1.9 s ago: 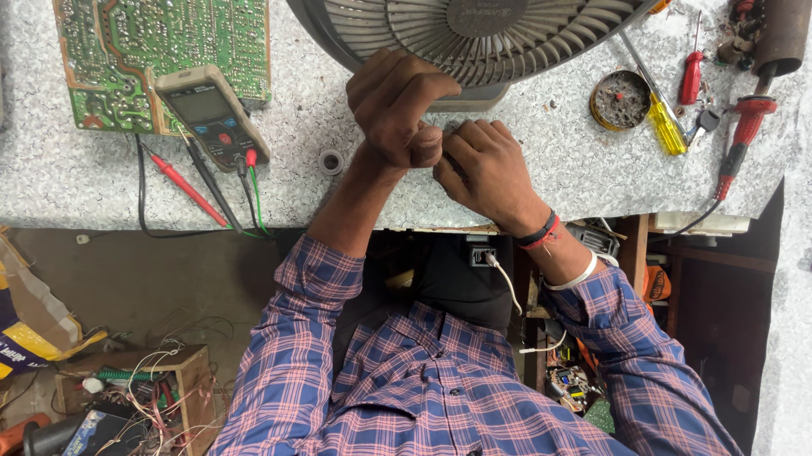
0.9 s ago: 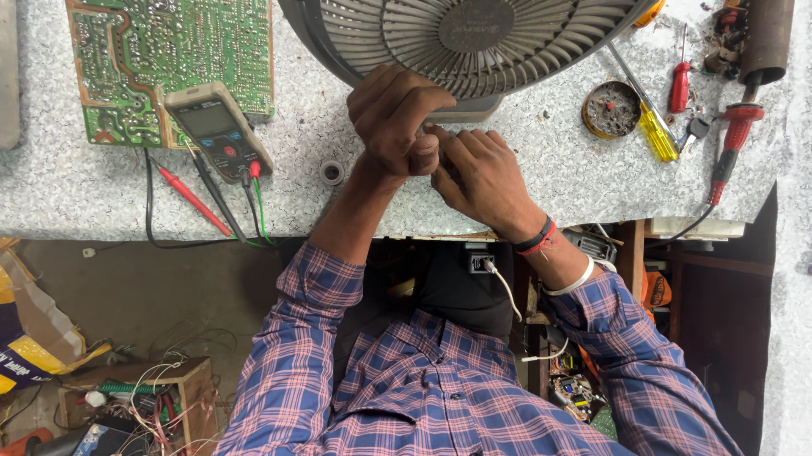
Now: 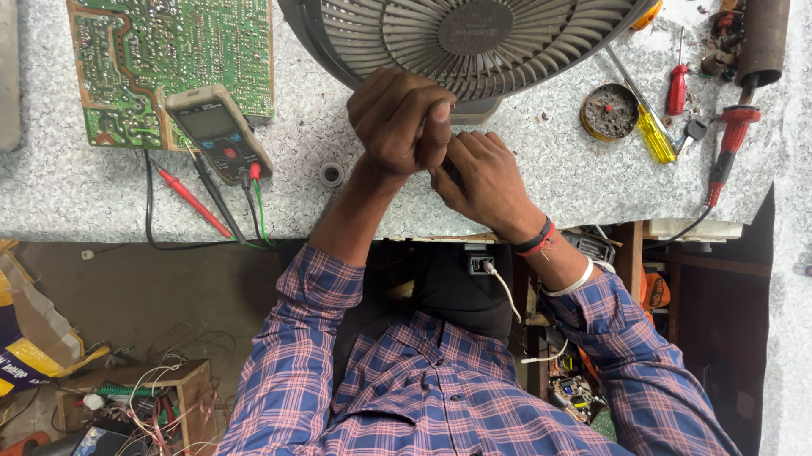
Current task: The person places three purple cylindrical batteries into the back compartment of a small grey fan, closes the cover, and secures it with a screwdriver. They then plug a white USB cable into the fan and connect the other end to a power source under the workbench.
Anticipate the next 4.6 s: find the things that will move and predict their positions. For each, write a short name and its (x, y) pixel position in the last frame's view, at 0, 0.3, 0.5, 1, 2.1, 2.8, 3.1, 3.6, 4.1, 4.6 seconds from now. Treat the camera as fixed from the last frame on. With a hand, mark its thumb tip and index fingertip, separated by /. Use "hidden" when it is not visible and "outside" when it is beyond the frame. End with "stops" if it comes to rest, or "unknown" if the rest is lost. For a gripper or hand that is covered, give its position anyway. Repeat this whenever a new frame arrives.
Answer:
left hand: (439, 104)/(442, 102) (439, 84)/(396, 34) (433, 70)/(347, 18) (426, 84)/(313, 11) (453, 95)/(332, 9) (458, 93)/(338, 7) (455, 92)/(338, 5) (460, 92)/(342, 2) (474, 86)/(368, 3) (476, 87)/(369, 11)
right hand: (433, 173)/(447, 159) (431, 171)/(443, 155) (431, 172)/(432, 133) (425, 172)/(433, 105) (424, 173)/(424, 111) (425, 170)/(421, 118) (425, 168)/(421, 116) (427, 169)/(423, 118) (431, 165)/(432, 123) (431, 166)/(434, 122)

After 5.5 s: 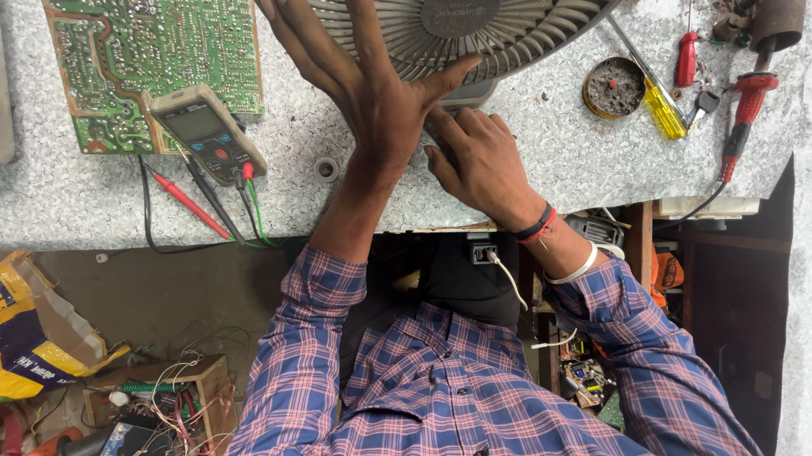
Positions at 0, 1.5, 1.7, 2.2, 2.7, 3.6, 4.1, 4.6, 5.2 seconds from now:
small grey fan: (457, 28) (457, 28) (457, 28) (457, 28) (457, 28) (418, 29) (536, 51) (511, 171) (511, 171)
white USB cable: (524, 304) (524, 304) (524, 304) (524, 304) (524, 304) (524, 304) (524, 304) (524, 304) (545, 280)
left hand: (472, 69)/outside (473, 68)/(359, 3) (474, 64)/(360, 5) (473, 68)/(359, 7) (473, 66)/(358, 2) (338, 125)/(302, 88) (620, 161)/(563, 79) (366, 237)/(375, 224) (519, 246)/(486, 245)
right hand: (431, 154)/(430, 112) (431, 155)/(434, 108) (432, 156)/(431, 111) (431, 156)/(437, 102) (432, 156)/(439, 102) (436, 128)/(466, 52) (574, 47)/(566, 56) (558, 175)/(560, 172) (592, 313)/(589, 317)

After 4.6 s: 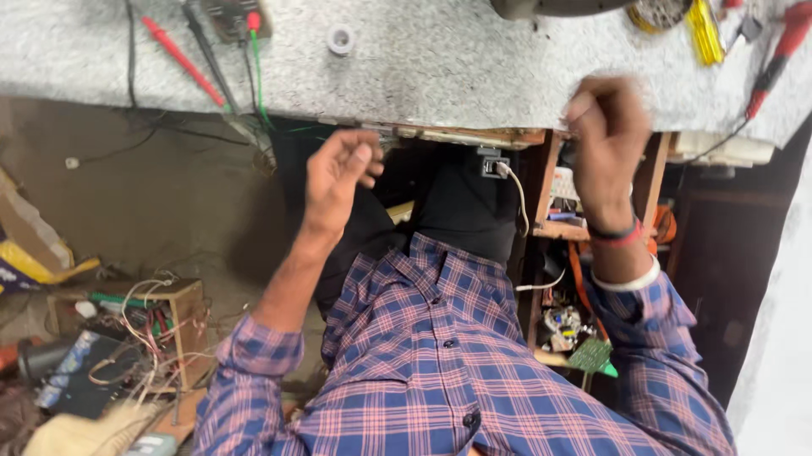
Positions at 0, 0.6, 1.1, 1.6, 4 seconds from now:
small grey fan: (558, 6) (558, 6) (558, 6) (558, 6) outside
white USB cable: (525, 225) (548, 207) (577, 61) (479, 133) (389, 183)
left hand: (368, 149)/(377, 140) (526, 175)/(490, 175) (523, 127)/(523, 124) (469, 128)/(445, 136) outside
right hand: (580, 98)/(582, 96) (587, 250)/(582, 256) (667, 173)/(672, 158) (527, 133)/(532, 121) (556, 51)/(559, 44)

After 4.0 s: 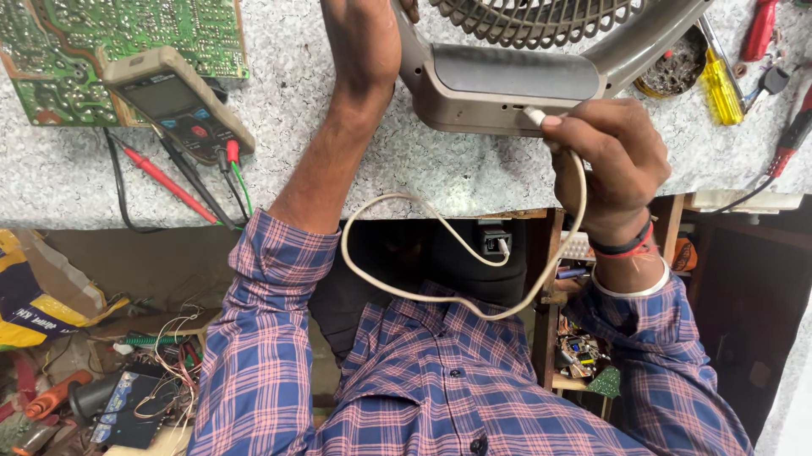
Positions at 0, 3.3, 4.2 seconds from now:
white USB cable: (387, 289) (387, 256) (387, 256)
left hand: outside/(403, 2) (370, 5)/(400, 33) unknown
right hand: (553, 125)/(556, 122) (600, 122)/(482, 141) (611, 102)/(487, 123)

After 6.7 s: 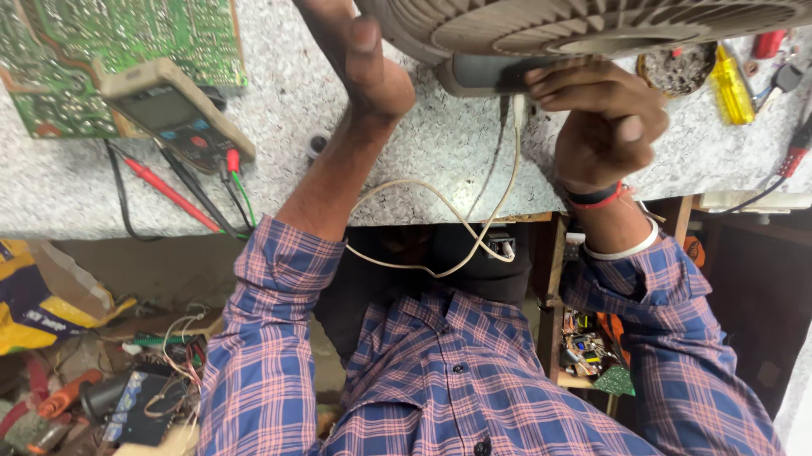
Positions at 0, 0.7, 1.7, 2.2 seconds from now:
small grey fan: (565, 32) (569, 23) outside outside
left hand: (368, 31)/outside (316, 17)/outside (317, 13)/outside outside
right hand: (638, 124)/(543, 107) (616, 131)/(541, 101) (608, 116)/(535, 93) (618, 102)/(549, 69)

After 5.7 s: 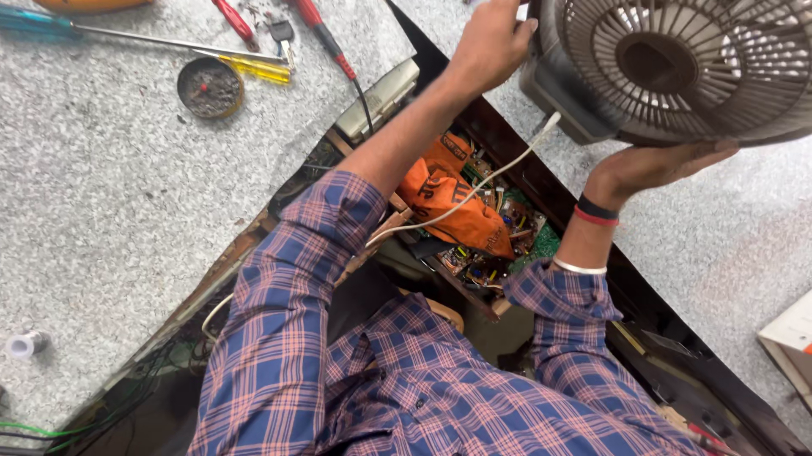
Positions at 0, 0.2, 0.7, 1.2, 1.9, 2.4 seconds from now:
small grey fan: (666, 70) (668, 62) (642, 57) stops
bunch of purple and blue batteries: hidden outside outside (429, 15) (308, 50) (477, 221)
left hand: (534, 19)/outside (517, 22)/outside (500, 6)/outside outside (311, 60)/(335, 12) (475, 212)/(490, 183)
right hand: (726, 155)/(764, 123) (728, 150)/(762, 128) (684, 189)/(746, 159) (610, 162)/(623, 153) (645, 137)/(639, 138) (517, 232)/(518, 198)

